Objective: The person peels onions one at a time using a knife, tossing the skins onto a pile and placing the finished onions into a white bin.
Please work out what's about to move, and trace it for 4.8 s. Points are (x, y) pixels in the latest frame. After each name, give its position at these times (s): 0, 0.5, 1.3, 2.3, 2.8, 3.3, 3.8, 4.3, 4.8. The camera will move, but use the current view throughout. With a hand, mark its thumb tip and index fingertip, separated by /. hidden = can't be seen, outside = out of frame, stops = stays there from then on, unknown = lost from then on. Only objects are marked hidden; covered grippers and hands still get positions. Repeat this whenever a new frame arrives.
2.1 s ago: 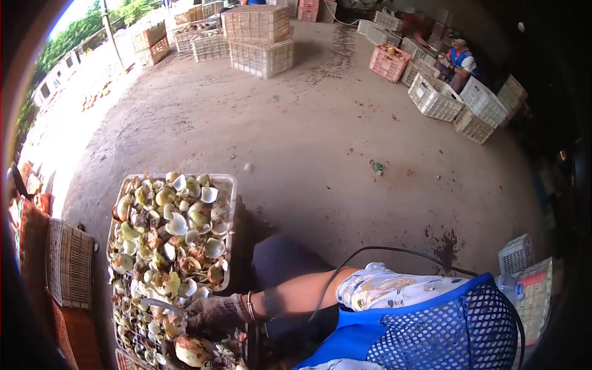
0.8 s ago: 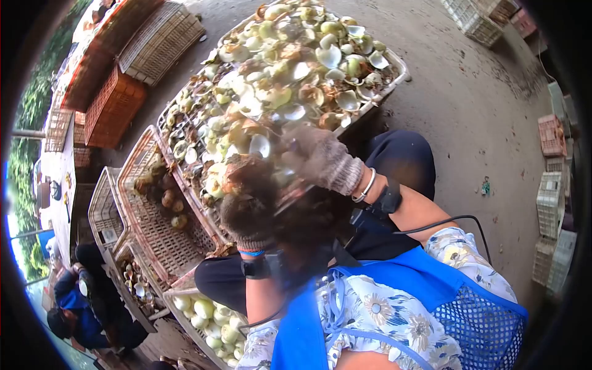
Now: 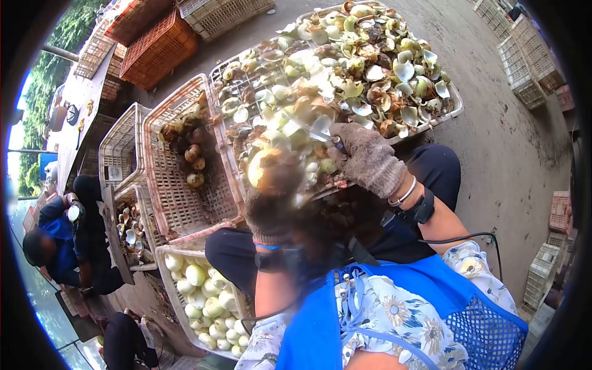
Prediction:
curved knife: (316, 134) (325, 158) (310, 182) (311, 170) (315, 154) (330, 128) (321, 137) (312, 192) (310, 196)
pale yellow onion: (268, 169) (288, 177) (282, 171) (286, 171) (274, 164) (295, 175) (295, 187) (279, 184) (284, 180)
left hand: (286, 190)/(275, 159) (303, 195)/(297, 168) (297, 185)/(274, 161) (304, 182)/(295, 159) (244, 178)/(272, 150) (285, 188)/(294, 165) (289, 194)/(298, 172) (290, 195)/(281, 173) (294, 190)/(280, 172)
right hand: (329, 158)/(333, 136) (314, 186)/(308, 151) (335, 192)/(329, 175) (330, 162)/(326, 154) (310, 174)/(312, 154) (315, 169)/(313, 156) (320, 170)/(322, 159) (321, 219)/(325, 214) (314, 216)/(314, 202)

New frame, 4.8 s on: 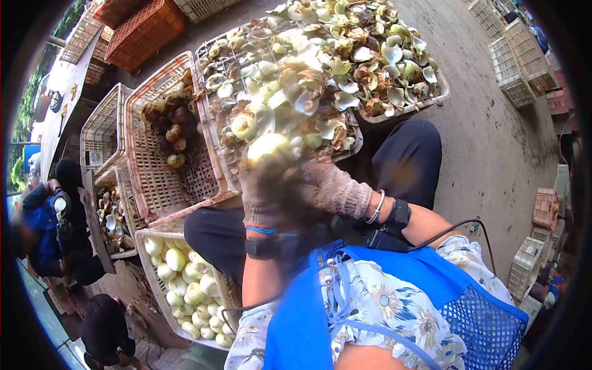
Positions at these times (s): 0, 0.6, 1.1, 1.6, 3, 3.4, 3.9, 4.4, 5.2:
curved knife: (296, 170) (302, 167) (296, 162) (293, 116) (304, 129) (312, 84) (283, 104) (318, 80) (283, 126)
pale yellow onion: (270, 153) (261, 158) (260, 162) (269, 157) (267, 160) (264, 165) (271, 166) (250, 168) (270, 160)
left hand: (280, 163)/(266, 145) (246, 160)/(256, 145) (254, 165)/(254, 147) (247, 175)/(259, 133) (267, 169)/(261, 144) (244, 170)/(257, 149) (251, 185)/(263, 154) (210, 184)/(254, 143) (236, 165)/(261, 143)
right hand: (301, 191)/(300, 177) (308, 180)/(308, 168) (312, 170)/(315, 168) (294, 148)/(284, 144) (287, 142)/(288, 113) (313, 107)/(318, 91) (285, 149)/(286, 145) (308, 97)/(316, 84) (296, 166)/(284, 137)

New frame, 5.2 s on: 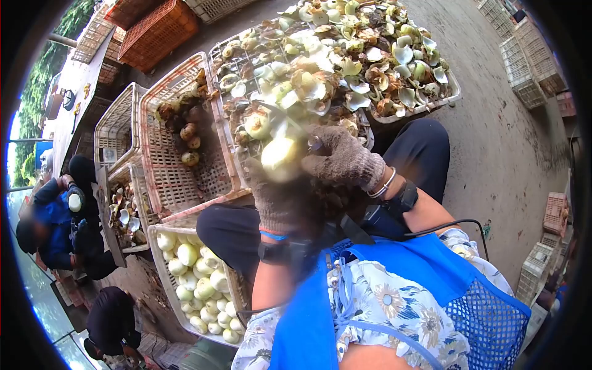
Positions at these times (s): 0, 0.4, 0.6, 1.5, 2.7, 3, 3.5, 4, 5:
curved knife: (294, 125) (298, 122) (306, 134) (274, 118) (249, 190) (262, 185) (283, 180) (291, 169) (292, 126)
pale yellow onion: (282, 158) (292, 154) (293, 158) (258, 173) (222, 183) (229, 179) (242, 176) (249, 170) (250, 159)
left hand: (249, 163)/(273, 141) (291, 150)/(284, 136) (292, 157)/(291, 144) (291, 192)/(235, 153) (218, 195)/(227, 170) (222, 190)/(232, 166) (258, 179)/(231, 159) (242, 181)/(250, 157) (275, 168)/(248, 145)
right hand: (306, 164)/(295, 135) (311, 163)/(312, 149) (311, 166)/(306, 144) (284, 167)/(278, 155) (277, 199)/(262, 173) (289, 194)/(278, 168) (302, 194)/(293, 176) (299, 184)/(294, 176) (288, 157)/(287, 160)

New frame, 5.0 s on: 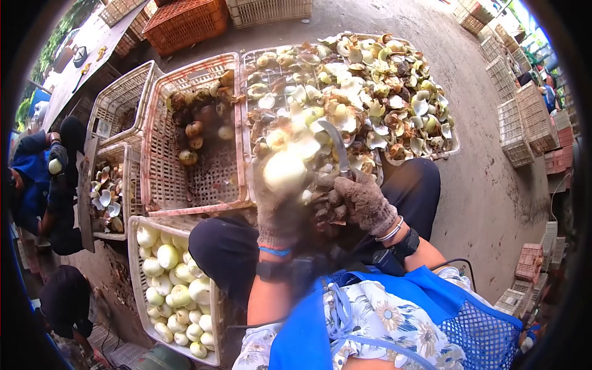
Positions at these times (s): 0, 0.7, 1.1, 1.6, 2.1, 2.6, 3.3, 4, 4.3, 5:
curved knife: (339, 150) (336, 135) (323, 164) (336, 132) (342, 136) (353, 130) (328, 135) (305, 150) (305, 148) (294, 156)
pale yellow onion: (285, 172) (305, 166) (304, 180) (299, 185) (307, 179) (286, 191) (197, 322) hidden hidden hidden
left hand: (307, 186)/(287, 157) (319, 183)/(296, 153) (314, 181)/(299, 163) (313, 194)/(306, 164) (322, 189)/(296, 168) (282, 191)/(286, 169) (195, 323)/(194, 308) (206, 368)/(207, 368) (204, 359)/(200, 362) outside
right hand: (331, 178)/(325, 181) (317, 183)/(322, 151) (321, 185)/(323, 162) (325, 168)/(331, 143) (333, 186)/(334, 170) (333, 173)/(337, 160) (323, 166)/(322, 158) (302, 181)/(301, 172) (307, 181)/(306, 172) (300, 193)/(298, 182)

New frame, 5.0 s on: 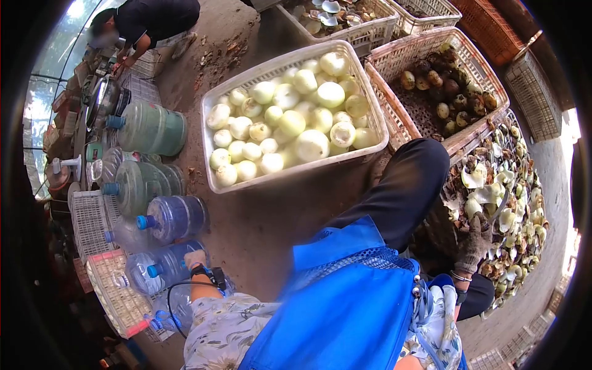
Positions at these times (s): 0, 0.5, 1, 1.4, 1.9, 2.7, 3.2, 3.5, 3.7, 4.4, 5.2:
curved knife: (500, 205) (501, 212) (501, 213) (500, 208) (502, 212) (509, 219) (511, 208) (514, 218) (512, 221) (519, 228) (528, 220)
large orange-brown onion: (435, 79) (435, 79) (435, 79) (435, 79) (435, 79) (435, 79) (435, 79) (435, 79) (435, 79) (436, 78) (479, 108)
left hand: (203, 253)/(196, 252) (207, 209)/(196, 205) (194, 160)/(184, 156) (221, 141)/(202, 138) (189, 167)/(181, 166) (318, 58)/(305, 49) (397, 40)/(392, 38) (424, 49)/(420, 49) (390, 34)/(391, 38) (442, 87)/(446, 73) (495, 111)/(496, 106)
right hand: (476, 219)/(479, 213) (478, 224)/(480, 218) (479, 223)/(482, 217) (476, 219)/(481, 215) (478, 218)/(481, 214) (489, 224)/(494, 220) (496, 215)/(500, 211) (497, 220)/(502, 216) (497, 223)/(503, 218) (504, 220)/(505, 221) (514, 217)/(513, 212)

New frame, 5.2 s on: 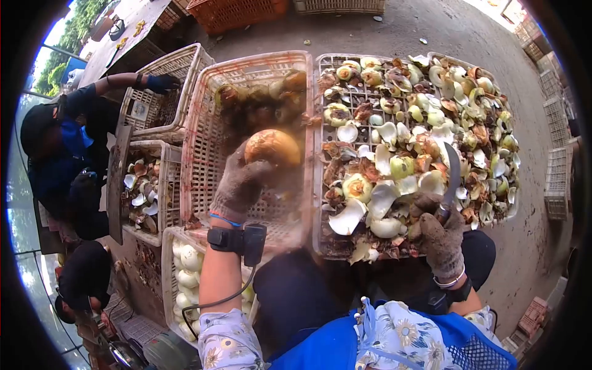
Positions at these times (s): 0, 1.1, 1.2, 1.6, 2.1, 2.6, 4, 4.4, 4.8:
curved knife: (452, 181) (418, 323) (416, 321) (397, 312) (406, 288) (436, 283) (421, 280) (384, 304) (371, 304)
large orange-brown onion: (272, 152) (362, 279) (362, 280) (359, 290) (362, 273) (386, 282) (350, 268) (366, 276) (355, 271)
left hand: (268, 167)/(272, 140) (401, 325)/(390, 292) (400, 329)/(380, 289) (405, 337)/(372, 299) (389, 307)/(380, 269) (412, 315)/(412, 280) (344, 312)/(374, 269) (389, 322)/(382, 276) (391, 311)/(378, 280)
right hand: (426, 216)/(423, 200) (420, 334)/(425, 317) (417, 332)/(422, 316) (410, 325)/(408, 309) (414, 311)/(410, 303) (418, 299)/(418, 286) (418, 292)/(423, 279) (408, 306)/(410, 295) (395, 308)/(398, 295)

